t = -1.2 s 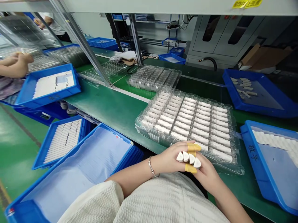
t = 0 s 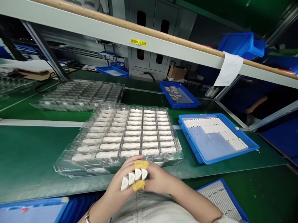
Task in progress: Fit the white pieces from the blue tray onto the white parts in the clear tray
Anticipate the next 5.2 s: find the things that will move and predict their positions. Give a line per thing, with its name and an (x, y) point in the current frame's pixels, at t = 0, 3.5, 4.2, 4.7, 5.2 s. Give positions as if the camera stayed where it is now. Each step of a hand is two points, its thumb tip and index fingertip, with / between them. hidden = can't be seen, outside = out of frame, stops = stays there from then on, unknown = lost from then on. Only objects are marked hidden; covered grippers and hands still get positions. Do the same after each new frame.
white plastic piece: (144, 174) (209, 190) (203, 155) (151, 140) (141, 133)
white plastic piece: (138, 175) (207, 187) (199, 153) (147, 141) (135, 136)
white plastic piece: (131, 178) (204, 184) (197, 151) (143, 143) (131, 137)
white plastic piece: (124, 183) (202, 181) (194, 150) (139, 144) (127, 140)
right hand: (133, 187)/(128, 178) (203, 191)/(202, 179) (197, 153)/(191, 147) (152, 143)/(148, 136) (138, 136)/(136, 132)

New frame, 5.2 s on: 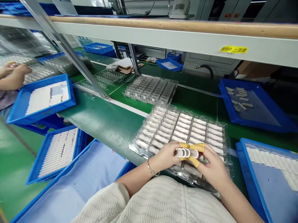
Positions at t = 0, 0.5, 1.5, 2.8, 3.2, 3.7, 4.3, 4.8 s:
white plastic piece: (194, 153) (192, 147) (181, 146) hidden hidden hidden hidden hidden
white plastic piece: (187, 153) (178, 143) (168, 138) (165, 139) (171, 137) (172, 139) (172, 139) (170, 128)
white plastic piece: (183, 152) (174, 143) (164, 139) (162, 140) (158, 137) (159, 142) (156, 137) (147, 132)
white plastic piece: (179, 152) (171, 144) (161, 140) (159, 142) (155, 139) (156, 144) (153, 139) (145, 134)
left hand: (186, 157)/(188, 150) (187, 151)/(185, 143) (177, 145)/(178, 146) (163, 146)/(161, 145) (164, 142)/(166, 136) (165, 142)/(167, 133) (165, 141)/(163, 139) (156, 133)/(155, 128)
right hand: (192, 156)/(190, 151) (198, 152)/(197, 143) (185, 151)/(184, 145) (164, 142)/(162, 137) (178, 139)/(178, 139) (181, 143)/(176, 141) (182, 134)/(179, 133) (171, 131)/(174, 131)

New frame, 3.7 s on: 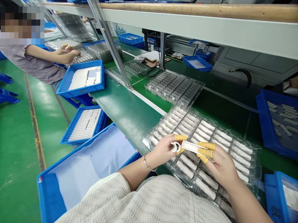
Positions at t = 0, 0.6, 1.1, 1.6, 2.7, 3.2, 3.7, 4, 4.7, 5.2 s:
white plastic piece: (192, 147) (192, 148) (188, 133) (187, 134) hidden hidden hidden hidden hidden hidden
white plastic piece: (177, 147) (174, 141) (166, 132) (167, 133) (193, 145) (189, 142) (189, 127) (187, 127) hidden hidden
white plastic piece: (173, 147) (171, 141) (162, 133) (165, 134) (175, 147) (169, 138) (167, 134) (171, 137) (193, 143) (191, 145)
left hand: (185, 149)/(187, 139) (184, 147)/(182, 145) (175, 136)/(174, 130) (177, 139)/(175, 132) (182, 149)/(185, 144) (183, 143)/(180, 145) (178, 139)/(177, 134) (179, 143)/(176, 138) (185, 147)/(184, 142) (186, 147)/(185, 146)
right hand: (202, 155)/(197, 152) (206, 146)/(200, 143) (190, 137)/(192, 138) (186, 134)/(187, 131) (200, 149)/(200, 141) (199, 146)/(196, 139) (192, 130)/(193, 130) (190, 129)/(191, 127) (199, 146)/(197, 138) (200, 146)/(196, 145)

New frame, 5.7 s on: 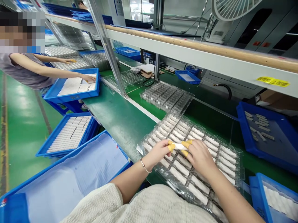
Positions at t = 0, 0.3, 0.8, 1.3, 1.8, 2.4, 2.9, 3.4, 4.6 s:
white plastic piece: (179, 147) (182, 128) hidden hidden hidden hidden hidden hidden hidden
left hand: (176, 145)/(173, 149) (173, 143)/(173, 136) (172, 143)/(171, 138) (177, 144)/(178, 139) (176, 130)/(175, 127) (177, 129)/(176, 129) (177, 130)/(180, 129) (174, 128)/(178, 125) (178, 129)/(176, 129)
right hand: (184, 150)/(183, 145) (185, 131)/(186, 130) (185, 131)/(186, 130) (180, 129)/(182, 128) (183, 128)/(182, 126) (182, 128)/(181, 127) (181, 131)/(180, 130) (184, 131)/(182, 130) (183, 129)/(183, 130)

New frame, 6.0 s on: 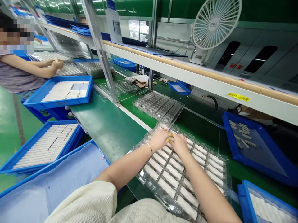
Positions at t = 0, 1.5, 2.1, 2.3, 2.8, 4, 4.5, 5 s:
bunch of white plastic pieces: hidden (277, 211) (277, 211) (277, 211) (277, 211) (266, 204) hidden hidden
left hand: (167, 139)/(170, 138) (171, 140)/(168, 138) (171, 140)/(168, 139) (172, 140)/(168, 140) (171, 140)/(168, 140) (170, 140)/(168, 140) (171, 141)/(170, 140) (180, 144)/(180, 141)
right hand: (173, 141)/(172, 138) (244, 192)/(245, 189) outside outside outside (256, 208)/(260, 208) unknown

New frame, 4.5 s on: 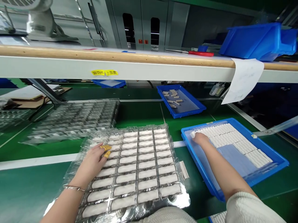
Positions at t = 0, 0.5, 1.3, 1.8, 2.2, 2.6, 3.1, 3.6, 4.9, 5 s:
bunch of white plastic pieces: hidden hidden (128, 186) (126, 183) (127, 181) (129, 187) (131, 183) (124, 195) outside outside
left hand: (107, 154)/(108, 152) (108, 155)/(111, 149) (145, 189)/(146, 167) (144, 185)/(144, 164) (144, 183)/(144, 164) (147, 191)/(148, 171) (125, 167)/(144, 168) (139, 185)/(150, 182) (88, 213)/(88, 213) (86, 216)/(83, 214)

